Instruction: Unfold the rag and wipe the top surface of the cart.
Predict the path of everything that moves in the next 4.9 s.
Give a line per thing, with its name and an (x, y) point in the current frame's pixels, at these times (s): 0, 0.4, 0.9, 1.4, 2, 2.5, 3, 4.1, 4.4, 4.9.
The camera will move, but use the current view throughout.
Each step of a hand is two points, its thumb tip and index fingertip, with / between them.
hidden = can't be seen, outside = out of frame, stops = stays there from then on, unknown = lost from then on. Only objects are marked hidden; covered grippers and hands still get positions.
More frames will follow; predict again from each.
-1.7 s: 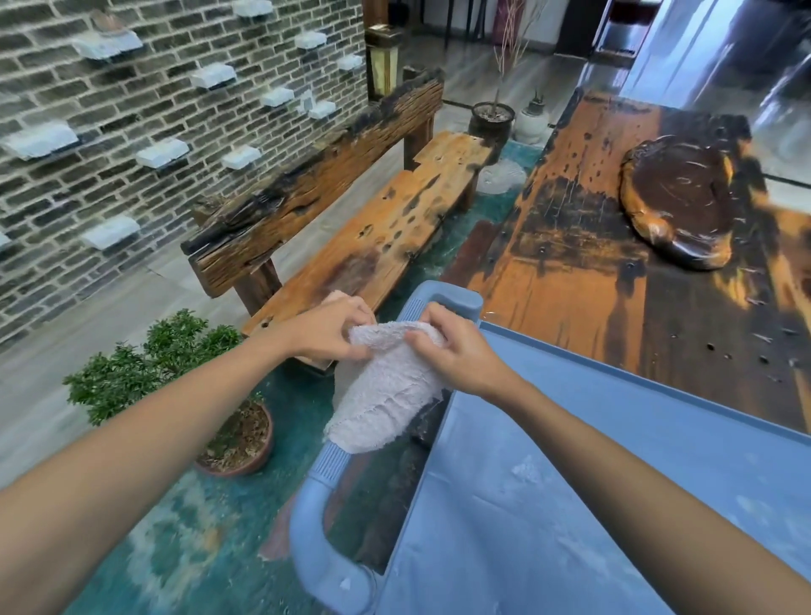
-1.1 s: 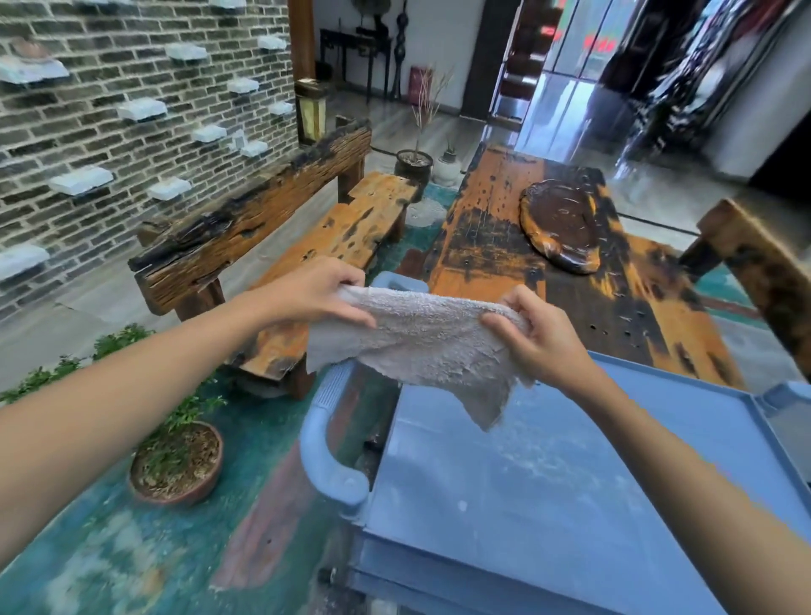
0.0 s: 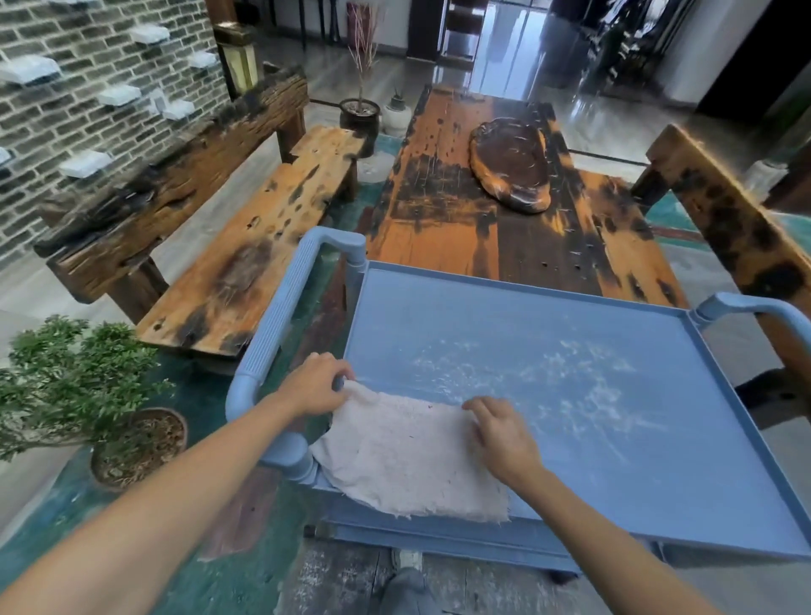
white cloth rag: (412, 454) (410, 453) (405, 401) (414, 313) (412, 314) (463, 323) (483, 326) (646, 353) (648, 362) (648, 379)
left hand: (339, 393)/(347, 391) (359, 341)/(350, 340) (360, 339)/(363, 339) (369, 340)/(359, 332) (411, 349)/(387, 325) (422, 341)/(412, 325) (497, 328)/(492, 317) (562, 333)/(558, 318) stops
right hand: (486, 433)/(470, 411) (380, 484)/(349, 462) (377, 402)/(353, 387) (387, 300)/(372, 288) (388, 303)/(375, 287) (451, 304)/(446, 289) (486, 309)/(478, 297) (652, 331)/(662, 329) (674, 333)/(678, 333) (696, 368)/(691, 365)

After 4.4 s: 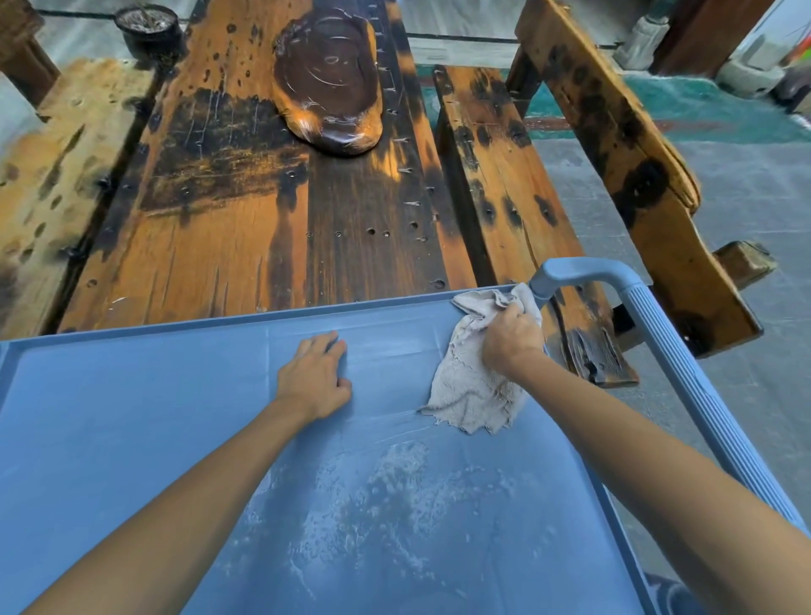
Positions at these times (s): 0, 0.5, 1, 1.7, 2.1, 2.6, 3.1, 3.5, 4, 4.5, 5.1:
white cloth rag: (482, 361) (482, 387) (496, 423) (507, 431) (481, 446) (406, 459) (267, 457) (118, 448) (46, 481) (5, 575) (72, 592)
left hand: (340, 381)/(342, 347) (338, 377)/(340, 339) (337, 377)/(341, 343) (200, 413)/(203, 382) (119, 462)/(127, 422) outside outside outside outside outside (48, 517)/(64, 498)
right hand: (498, 328)/(509, 319) (525, 375)/(523, 365) (548, 444)/(546, 444) (492, 422)/(487, 391) (452, 423)/(468, 392) (372, 438)/(400, 407) (217, 438)/(268, 404) (49, 445)/(106, 395) outside outside outside/(43, 549)

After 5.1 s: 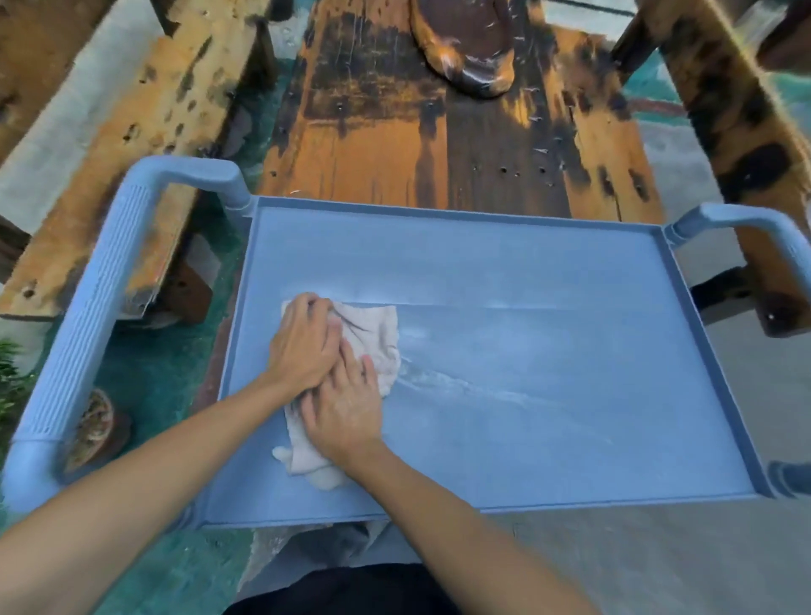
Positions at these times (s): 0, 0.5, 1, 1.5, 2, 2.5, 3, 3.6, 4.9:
white cloth rag: (342, 380) (433, 372) (556, 331) (633, 334) (659, 377) (680, 440) (631, 450) (469, 396) (343, 448)
left hand: (333, 322)/(328, 317) (409, 326)/(393, 297) (513, 318)/(493, 295) (565, 327)/(547, 314) (549, 363)/(544, 344) (478, 397)/(482, 384) (292, 370)/(266, 347) (255, 361)/(228, 336) (268, 372)/(231, 342)
right hand: (308, 392)/(319, 348) (417, 384)/(408, 348) (546, 341)/(542, 308) (648, 318)/(653, 307) (683, 383)/(697, 409) (680, 424)/(691, 405) (599, 416)/(617, 389) (423, 363)/(451, 331) (323, 524)/(283, 509)

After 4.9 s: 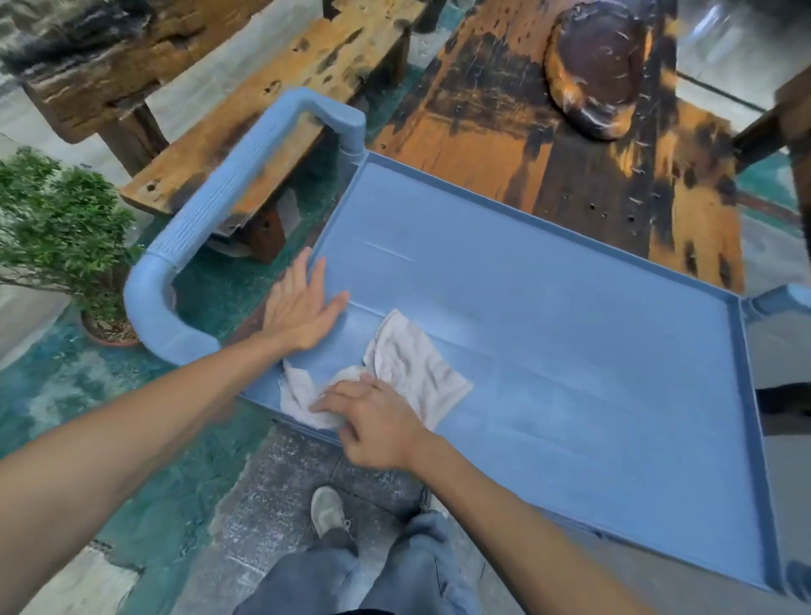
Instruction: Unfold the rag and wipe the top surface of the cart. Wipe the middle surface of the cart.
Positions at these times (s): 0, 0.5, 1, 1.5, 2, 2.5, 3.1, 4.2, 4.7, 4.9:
white cloth rag: (383, 378) (507, 433) (714, 499) outside outside (380, 469) (365, 415) (375, 322) (388, 285) (389, 283)
left hand: (340, 293)/(317, 259) (443, 353)/(435, 316) (631, 515)/(629, 485) outside/(618, 560) outside (380, 486)/(374, 470) (334, 410)/(331, 408) (330, 363)/(330, 351) (326, 347)/(325, 334) (330, 337)/(332, 341)
right hand: (346, 432)/(316, 407) (497, 484)/(476, 453) (677, 511)/(681, 474) (694, 585)/(654, 586) outside/(463, 568) (379, 460)/(383, 423) (335, 418)/(322, 401) (347, 320)/(343, 305) (366, 281)/(370, 261) (367, 279)/(371, 260)

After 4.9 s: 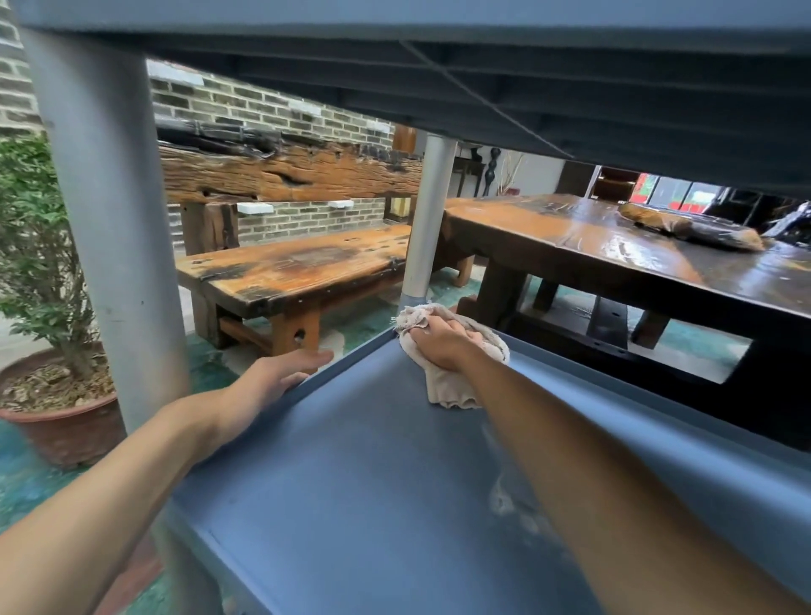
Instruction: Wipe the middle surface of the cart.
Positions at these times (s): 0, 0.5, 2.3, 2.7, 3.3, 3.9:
white cloth rag: (452, 353) (512, 381) outside outside outside outside
left hand: (331, 353)/(332, 371) (325, 420)/(324, 398) (450, 481)/(443, 442) (384, 494)/(375, 456) (392, 490)/(373, 457) (392, 472)/(360, 424)
right hand: (418, 330)/(428, 317) (498, 360)/(493, 342) outside outside outside outside

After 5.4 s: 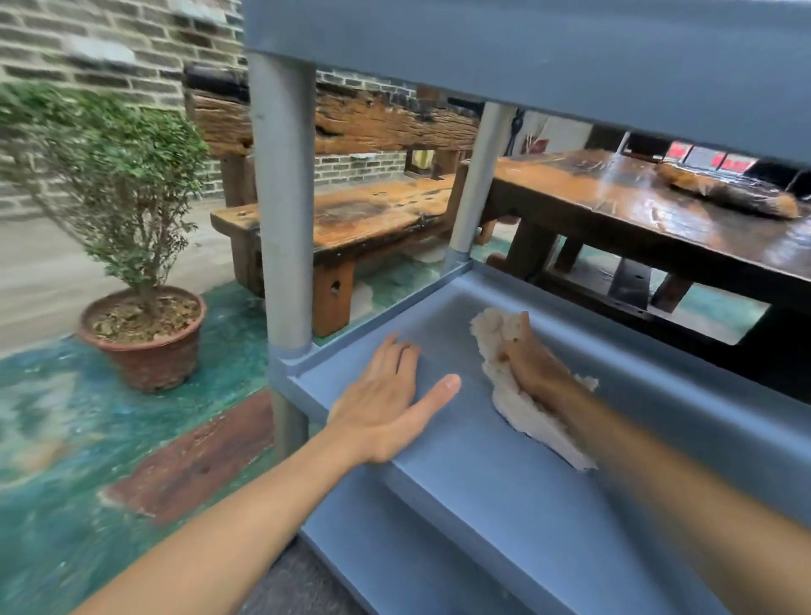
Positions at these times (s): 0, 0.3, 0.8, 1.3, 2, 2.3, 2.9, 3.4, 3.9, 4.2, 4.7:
white cloth rag: (526, 387) (480, 365) (468, 376) (534, 449) (790, 576) outside (596, 363) (501, 394) (713, 559) (747, 573) outside
left hand: (454, 381)/(422, 349) (438, 362)/(400, 316) (392, 333)/(353, 301) (473, 397)/(444, 384) (732, 557)/(716, 485) outside (600, 416)/(566, 419) (486, 396)/(477, 408) (688, 582)/(686, 549) (737, 581)/(713, 549) outside
right hand: (500, 338)/(520, 312) (429, 313)/(422, 320) (391, 366)/(395, 391) (485, 492)/(517, 519) outside outside (580, 358)/(587, 349) (483, 427)/(477, 364) outside/(766, 552) (789, 524)/(765, 502) outside

